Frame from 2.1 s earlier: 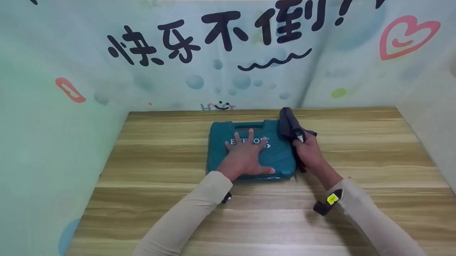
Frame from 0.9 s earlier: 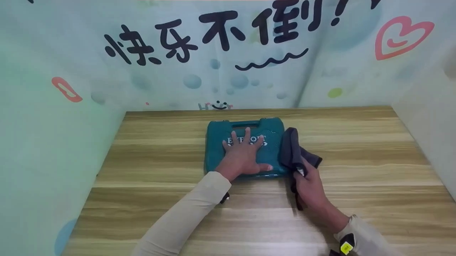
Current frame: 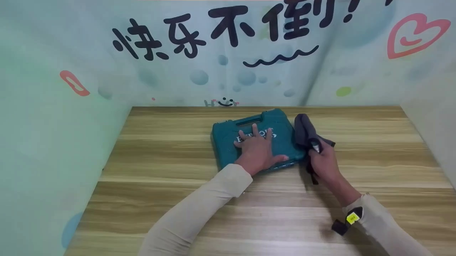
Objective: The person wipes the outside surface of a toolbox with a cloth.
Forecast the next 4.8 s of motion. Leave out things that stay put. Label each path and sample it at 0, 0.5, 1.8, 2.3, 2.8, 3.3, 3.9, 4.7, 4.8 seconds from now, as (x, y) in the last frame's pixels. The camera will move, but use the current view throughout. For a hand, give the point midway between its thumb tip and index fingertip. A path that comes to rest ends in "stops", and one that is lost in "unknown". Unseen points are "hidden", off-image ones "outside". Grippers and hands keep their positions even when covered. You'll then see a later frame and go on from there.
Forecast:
teal plastic toolbox: (256, 142) (258, 145) (260, 147) (259, 147) (259, 148) (259, 154) (262, 149) stops
dark gray cloth: (309, 139) (313, 136) (316, 134) (315, 134) (315, 134) (315, 133) (304, 128) (298, 123) (297, 124)
left hand: (276, 138) (259, 150) (269, 150) (262, 155) (259, 156) (265, 162) (276, 155) stops
right hand: (307, 140) (313, 141) (317, 141) (316, 141) (315, 141) (315, 139) (303, 130) (297, 126) (295, 128)

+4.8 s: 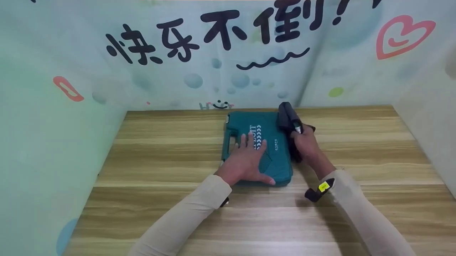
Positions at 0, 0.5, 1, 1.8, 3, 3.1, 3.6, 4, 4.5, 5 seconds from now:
teal plastic toolbox: (257, 148) hidden hidden (253, 144) (253, 144) (253, 144) (251, 142) (250, 141) (248, 139) (246, 137)
dark gray cloth: (291, 125) (290, 140) (293, 152) (292, 147) (286, 123) (286, 125) (288, 138) (288, 145) (291, 157) (291, 159)
right hand: (289, 129) (290, 146) (294, 161) (293, 154) (285, 126) (285, 130) (287, 145) (288, 154) (292, 168) (292, 170)

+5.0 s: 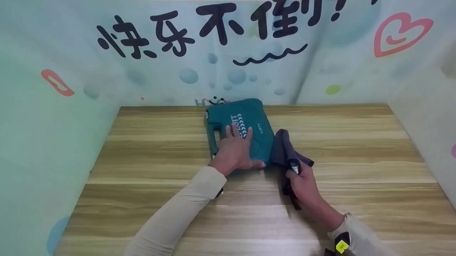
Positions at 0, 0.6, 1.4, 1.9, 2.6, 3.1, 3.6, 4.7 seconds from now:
teal plastic toolbox: (242, 134) (239, 134) (241, 137) (242, 138) (240, 139) (239, 138) (240, 138) (240, 145)
dark gray cloth: (287, 157) (288, 145) (290, 138) (289, 137) (293, 134) (293, 133) stops
left hand: (256, 140) (255, 140) (247, 148) (251, 148) (259, 146) (263, 142) (253, 146) (261, 150)
right hand: (288, 168) (292, 153) (291, 140) (289, 137) (296, 140) stops

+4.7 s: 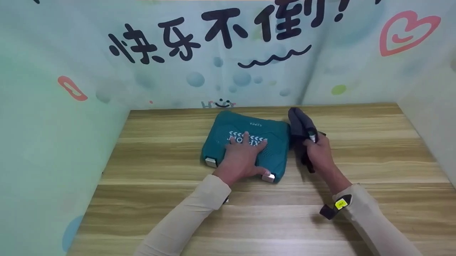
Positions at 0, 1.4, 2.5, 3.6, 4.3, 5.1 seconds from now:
dark gray cloth: (302, 131) (288, 136) (293, 156) (287, 134) (284, 126) (282, 120)
left hand: (267, 151) (265, 140) stops
right hand: (304, 138) (289, 144) (293, 167) (287, 140) (285, 129) (284, 122)

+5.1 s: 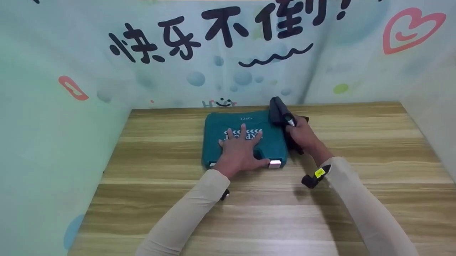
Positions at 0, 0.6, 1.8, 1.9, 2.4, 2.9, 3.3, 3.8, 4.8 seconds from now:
dark gray cloth: (284, 119) (288, 134) (292, 150) (294, 148) (308, 138) (308, 135) (306, 136) (306, 135) (310, 134)
right hand: (285, 122) (285, 136) (291, 148) (293, 147) (307, 144) (308, 135) (305, 134) (306, 137) (308, 133)

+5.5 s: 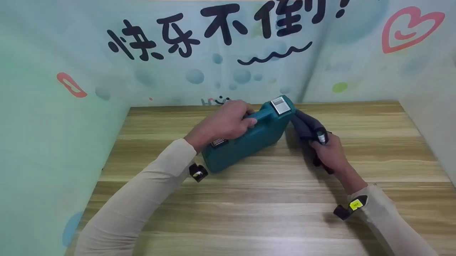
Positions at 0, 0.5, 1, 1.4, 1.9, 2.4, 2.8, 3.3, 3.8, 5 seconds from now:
teal plastic toolbox: (246, 135) (240, 133) (248, 138) (254, 143) (262, 144) stops
dark gray cloth: (309, 133) (311, 131) (313, 127) (312, 123) (303, 123) (301, 122) (296, 122) (292, 119) (287, 115) (248, 114)
left hand: (254, 117) (244, 104) (237, 105) (230, 120) (235, 136) (237, 131) (270, 160) unknown
right hand: (308, 128) (312, 133) (311, 124) (309, 120) (303, 122) (301, 121) (294, 121) (284, 117) (278, 109) (237, 114)

